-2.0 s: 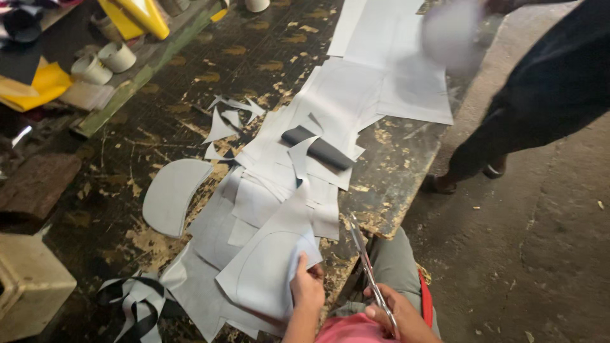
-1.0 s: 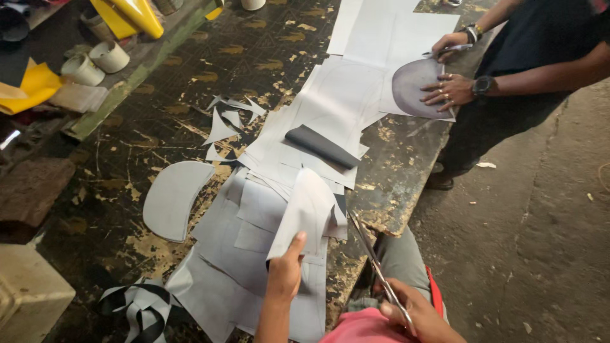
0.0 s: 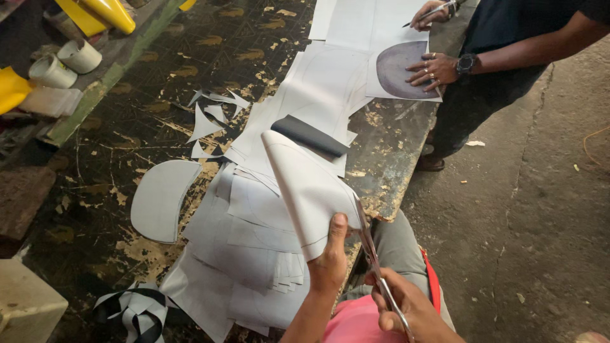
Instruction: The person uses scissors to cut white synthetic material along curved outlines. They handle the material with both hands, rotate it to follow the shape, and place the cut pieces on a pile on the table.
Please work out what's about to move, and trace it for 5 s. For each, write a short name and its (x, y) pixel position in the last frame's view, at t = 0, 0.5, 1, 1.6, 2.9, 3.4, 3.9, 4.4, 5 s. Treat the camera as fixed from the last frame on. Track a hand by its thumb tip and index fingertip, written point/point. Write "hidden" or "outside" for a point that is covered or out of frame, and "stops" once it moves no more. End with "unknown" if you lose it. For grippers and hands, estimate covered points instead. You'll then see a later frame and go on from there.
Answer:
metal scissors: (375, 262) (374, 260) (374, 261) (387, 253) (386, 252) (383, 252) (381, 250) (385, 243) (379, 249)
white synthetic sheet with curved outline: (308, 192) (306, 192) (309, 193) (348, 207) (348, 213) (343, 213) (333, 216) (335, 227) (312, 228)
left hand: (339, 215)/(334, 205) (338, 215)/(340, 203) (338, 215)/(334, 203) (365, 240)/(369, 229) (355, 253)/(358, 234) (345, 254)/(347, 240) (338, 257)/(338, 237) (333, 274)/(335, 248) (300, 269)/(303, 243)
right hand: (378, 321)/(368, 282) (374, 320)/(370, 282) (373, 315)/(371, 284) (386, 309)/(375, 272) (387, 308)/(375, 270) (377, 306)/(374, 275) (372, 305)/(373, 277) (370, 299)/(375, 265) (369, 305)/(373, 273)

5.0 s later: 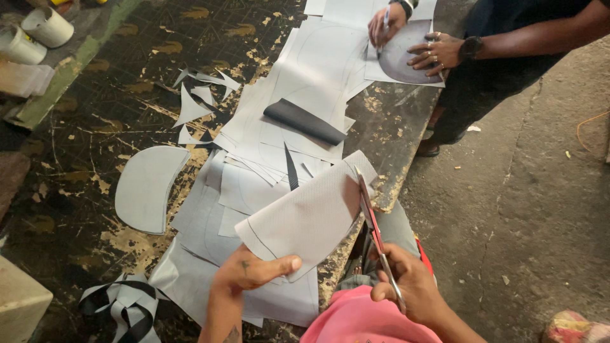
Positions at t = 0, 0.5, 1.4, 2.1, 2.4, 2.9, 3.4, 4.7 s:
metal scissors: (376, 237) (378, 242) (378, 245) (372, 242) (372, 244) (379, 251) (380, 251) (371, 247)
white synthetic sheet with curved outline: (308, 217) (300, 203) (297, 217) (292, 215) (289, 201) (305, 210) (305, 210) (290, 199)
left hand: (297, 262)/(299, 233) (274, 226)/(273, 206) (280, 249)/(279, 220) (269, 247)/(273, 219) (260, 256)/(266, 204) (278, 246)/(280, 213) (281, 245)/(280, 209) (260, 239)/(262, 200)
right hand: (367, 294)/(370, 261) (370, 300)/(371, 265) (377, 308)/(368, 261) (367, 302)/(368, 267) (366, 305)/(369, 267) (383, 314)/(367, 259) (384, 315)/(367, 259) (365, 306)/(367, 269)

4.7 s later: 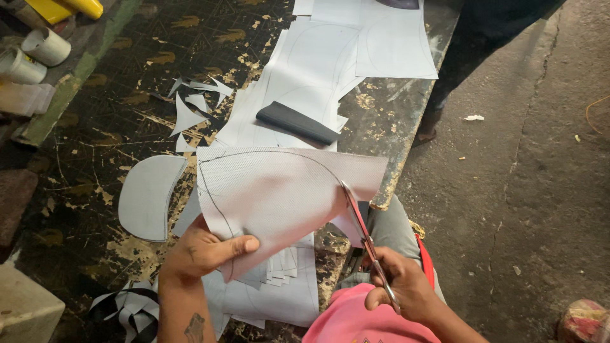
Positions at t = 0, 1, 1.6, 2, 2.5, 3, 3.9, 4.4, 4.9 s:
white synthetic sheet with curved outline: (281, 200) (293, 207) (280, 199) (280, 195) (287, 189) (296, 230) (284, 211) (287, 222) (286, 219)
left hand: (252, 241)/(254, 202) (256, 231)/(264, 200) (242, 224)/(248, 187) (242, 219)/(249, 188) (261, 194)/(240, 194) (288, 187)/(281, 180) (283, 176)/(280, 167) (297, 184)/(292, 184) (294, 185)/(290, 183)
right hand: (362, 303)/(365, 266) (367, 310)/(363, 261) (365, 311)/(364, 271) (365, 311)/(366, 272) (371, 315)/(365, 273) (375, 317)/(366, 267) (365, 309)/(365, 269) (374, 313)/(363, 257) (367, 309)/(362, 260)

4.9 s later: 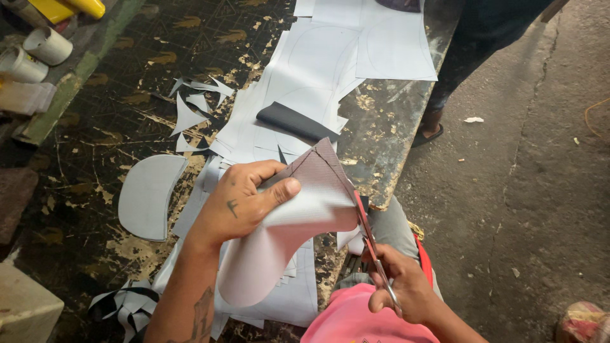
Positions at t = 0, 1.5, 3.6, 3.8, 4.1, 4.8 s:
metal scissors: (370, 243) (364, 240) hidden hidden (344, 237) (355, 241)
white synthetic sheet with curved outline: (289, 217) (290, 237) (290, 192) (279, 192) (274, 191) (284, 205)
left hand: (298, 183)/(294, 182) (311, 208)/(301, 214) (298, 198)/(291, 188) (295, 204)/(288, 190) (296, 203)/(297, 196) (309, 218)/(317, 207)

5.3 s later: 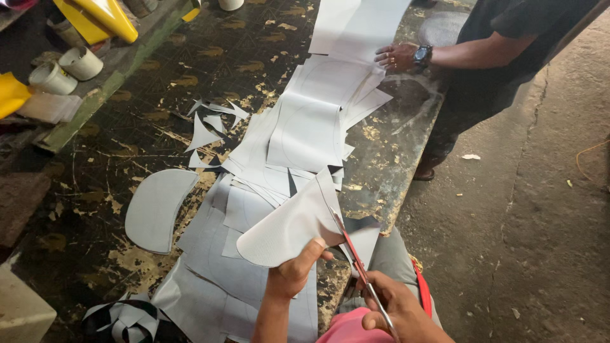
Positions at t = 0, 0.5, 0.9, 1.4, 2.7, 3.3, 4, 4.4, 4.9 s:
metal scissors: (359, 267) (360, 267) (360, 267) (370, 261) (373, 258) (380, 243) (379, 240) (377, 240) (379, 245)
white synthetic sheet with curved outline: (293, 225) (295, 225) (298, 227) (317, 235) (312, 233) (332, 241) stops
left hand: (317, 239)/(322, 230) (319, 237)/(324, 229) (326, 249)/(328, 245) (340, 272)/(342, 265) (297, 248)/(300, 232) (317, 272)/(319, 254) (307, 262)/(305, 243) (308, 264)/(307, 244) (313, 271)/(310, 249)
right hand: (363, 322)/(357, 290) (357, 321)/(359, 292) (359, 321)/(359, 291) (370, 318)/(362, 282) (365, 316)/(370, 288) (380, 309)/(373, 278) (371, 313)/(373, 273) (370, 312)/(373, 279) (371, 311)/(373, 279)

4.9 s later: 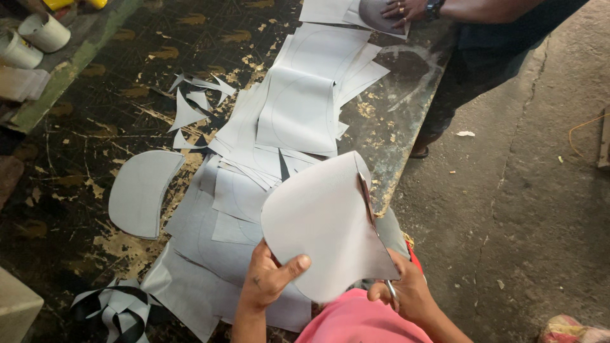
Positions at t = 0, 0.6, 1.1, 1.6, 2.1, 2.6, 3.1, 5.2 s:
metal scissors: (374, 224) (387, 234) (387, 229) (386, 222) (382, 225) (370, 219) (359, 234) (379, 240)
white synthetic sheet with curved outline: (322, 225) (334, 230) (335, 231) (338, 236) (336, 238) (328, 240) (288, 232) (160, 198)
left hand: (307, 255)/(303, 232) (321, 274)/(322, 256) (326, 281)/(326, 258) (330, 286)/(331, 268) (326, 289)/(325, 271) (322, 292)/(316, 269) (281, 269)/(279, 255) (123, 206)/(111, 195)
right hand: (366, 289)/(367, 258) (377, 290)/(371, 249) (374, 283)/(370, 250) (364, 281)/(367, 246) (369, 279)/(365, 251) (354, 278)/(355, 249) (349, 275)/(355, 254) (357, 272)/(369, 261)

